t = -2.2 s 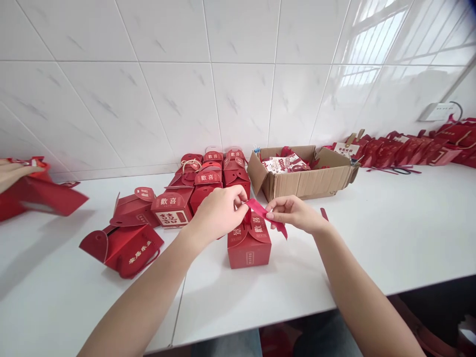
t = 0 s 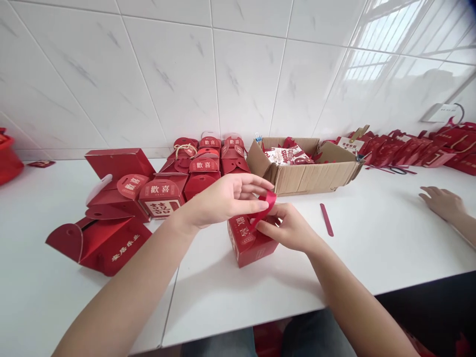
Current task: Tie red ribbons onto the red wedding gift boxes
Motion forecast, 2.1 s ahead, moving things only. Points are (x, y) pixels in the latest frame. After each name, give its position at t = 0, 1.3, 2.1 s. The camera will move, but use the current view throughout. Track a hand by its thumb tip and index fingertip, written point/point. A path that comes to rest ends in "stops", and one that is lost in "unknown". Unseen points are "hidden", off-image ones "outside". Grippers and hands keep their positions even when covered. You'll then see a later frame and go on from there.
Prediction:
red satin ribbon: (265, 205) (251, 211) (257, 208)
left hand: (271, 204)/(276, 187) (253, 216)/(251, 217) (252, 209)/(251, 214)
right hand: (255, 222)/(259, 232) (255, 212)/(253, 211) (256, 214)/(257, 208)

